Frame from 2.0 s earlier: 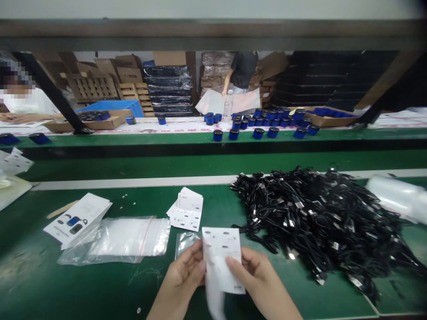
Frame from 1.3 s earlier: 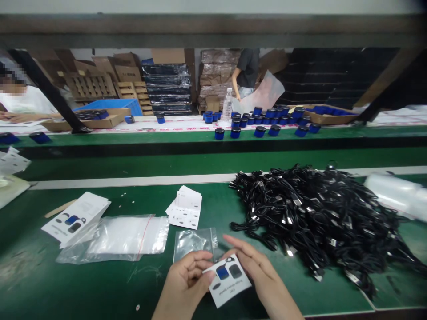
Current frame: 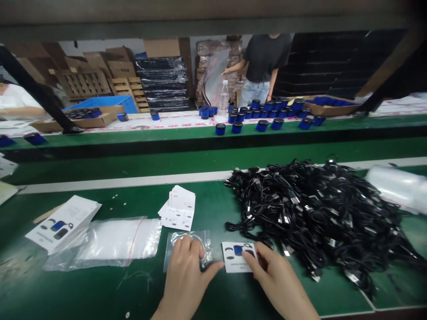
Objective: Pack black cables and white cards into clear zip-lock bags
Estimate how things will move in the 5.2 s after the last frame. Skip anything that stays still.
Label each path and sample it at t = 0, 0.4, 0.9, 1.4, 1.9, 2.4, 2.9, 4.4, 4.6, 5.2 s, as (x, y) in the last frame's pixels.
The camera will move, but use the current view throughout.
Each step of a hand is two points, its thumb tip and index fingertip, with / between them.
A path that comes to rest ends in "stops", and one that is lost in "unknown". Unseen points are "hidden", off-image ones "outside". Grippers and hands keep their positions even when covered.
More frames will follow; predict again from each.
white folded instruction card: (238, 257) (235, 263) (224, 257) (221, 255) (218, 259) (222, 258) (219, 257) (197, 269) (203, 280) (195, 283)
small clear zip-lock bag: (188, 247) (186, 247) (186, 247) (183, 251) (182, 253) (185, 254) (184, 255) (201, 270) (206, 283) (202, 278)
left hand: (218, 257)/(203, 260) (203, 254)/(202, 260) (202, 262)/(203, 272) (201, 268)/(203, 278) (201, 278)/(204, 284) (204, 280)/(205, 277) (210, 271)/(204, 274) unknown
right hand: (244, 250)/(259, 268) (238, 251)/(246, 271) (227, 244)/(234, 260) (224, 246)/(227, 263) (224, 249)/(224, 267) (227, 251)/(231, 268) (225, 251)/(231, 266) (214, 277)/(213, 279) (218, 281)/(219, 286) (242, 265)/(229, 260)

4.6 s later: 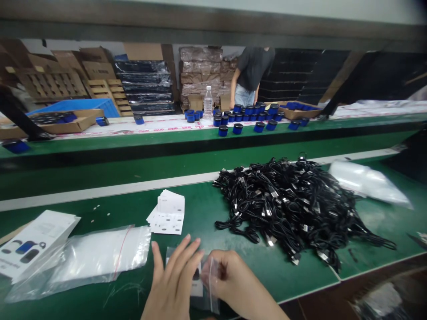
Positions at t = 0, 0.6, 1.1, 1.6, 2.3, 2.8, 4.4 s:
white folded instruction card: (195, 281) (188, 286) (191, 285) hidden hidden (178, 294) hidden
small clear zip-lock bag: (199, 283) (194, 279) (197, 278) (198, 284) (184, 272) (182, 287) (186, 290)
coiled black USB cable: (248, 234) (248, 234) (218, 258) (206, 280) (186, 284) (181, 295) (185, 296)
left hand: (207, 296)/(203, 265) (211, 291)/(199, 267) (212, 289)/(200, 266) (216, 290)/(206, 269) (200, 279)/(182, 242) (183, 261)/(185, 268) (182, 262)/(187, 271)
right hand: (210, 279)/(211, 284) (231, 260)/(219, 257) (231, 268)/(224, 266) (213, 284)/(196, 280) (200, 279)/(187, 269) (197, 264)/(197, 260) (191, 264)/(194, 277)

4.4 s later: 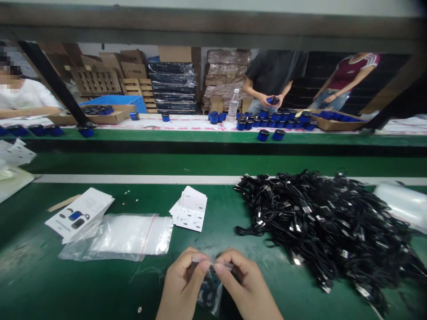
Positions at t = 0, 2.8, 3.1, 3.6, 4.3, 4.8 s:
stack of white cards: (189, 209) (189, 209) (189, 209) (190, 208) (198, 211) (203, 230)
right hand: (216, 262)/(217, 275) (188, 254)/(184, 258) (194, 233)/(186, 225) (197, 225)/(192, 219) (203, 208)/(199, 203) (215, 217)/(203, 212)

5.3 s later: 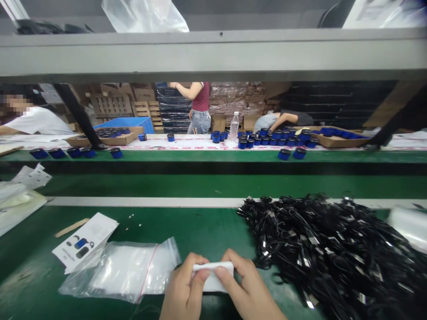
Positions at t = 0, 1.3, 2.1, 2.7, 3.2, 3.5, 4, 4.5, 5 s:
stack of white cards: (213, 275) (200, 248) (199, 223) (198, 229) (191, 233) stops
small clear zip-lock bag: hidden hidden hidden hidden hidden hidden (174, 267) (178, 279) (184, 281)
left hand: (205, 263)/(208, 270) (186, 239)/(192, 230) (178, 246)/(175, 228) (181, 258)/(182, 236) (174, 265)/(173, 240) (171, 271)/(170, 244) (162, 282)/(177, 263) (168, 289)/(182, 262) (166, 279)/(181, 258)
right hand: (216, 266)/(222, 282) (201, 265)/(194, 242) (209, 233)/(203, 237) (202, 230)/(201, 234) (187, 254)/(189, 231) (196, 251)/(195, 237) (182, 267)/(183, 290) (177, 278)/(186, 287) (186, 282)/(199, 291)

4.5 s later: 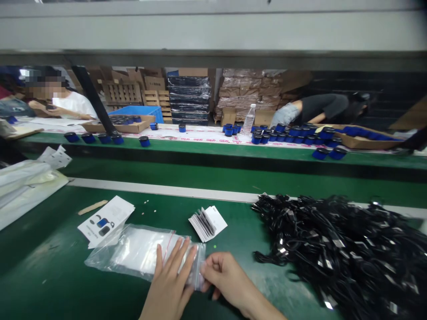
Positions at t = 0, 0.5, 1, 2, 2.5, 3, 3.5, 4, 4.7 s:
small clear zip-lock bag: (195, 265) (202, 267) (221, 271) (232, 266) (228, 268) (220, 267) (215, 265) (216, 273) (205, 277)
left hand: (184, 273)/(198, 249) (182, 263)/(197, 246) (217, 287)/(222, 283) (225, 279)/(231, 272) (226, 283)/(230, 274) (222, 285)/(223, 299) (217, 286)/(218, 299) (203, 289)/(207, 304) (200, 300)/(204, 310)
right hand: (196, 264)/(203, 273) (205, 269)/(215, 278) (227, 279)/(232, 294) (225, 286)/(225, 297) (224, 284)/(226, 303) (223, 287)/(226, 300) (225, 285)/(220, 302) (233, 292)/(231, 302) (220, 224)/(215, 230)

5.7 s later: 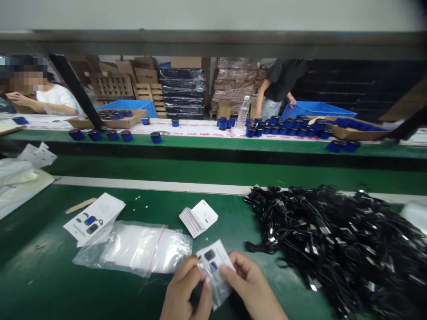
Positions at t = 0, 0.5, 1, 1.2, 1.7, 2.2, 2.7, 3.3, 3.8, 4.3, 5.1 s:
small clear zip-lock bag: (213, 286) (215, 265) (224, 265) (227, 271) (232, 298) (232, 308) (223, 285) (226, 290) (221, 291) (210, 282) (215, 288)
white folded instruction card: (216, 263) (230, 276) (246, 290) (236, 280) (230, 298) (229, 310) (219, 291) hidden hidden (204, 275) (211, 292)
coiled black USB cable: (259, 247) (259, 247) (259, 247) (259, 247) (259, 247) (259, 247) (248, 278) (235, 288) (221, 290) (204, 288) (214, 294)
left hand: (204, 277)/(210, 286) (214, 269)/(217, 276) (231, 278)/(231, 291) (237, 291)/(238, 303) (246, 317)/(235, 270) (235, 311)/(236, 272) (229, 290)/(227, 261) (227, 295)/(229, 261) (221, 293)/(222, 256) (219, 310)/(208, 243) (207, 267)/(212, 275)

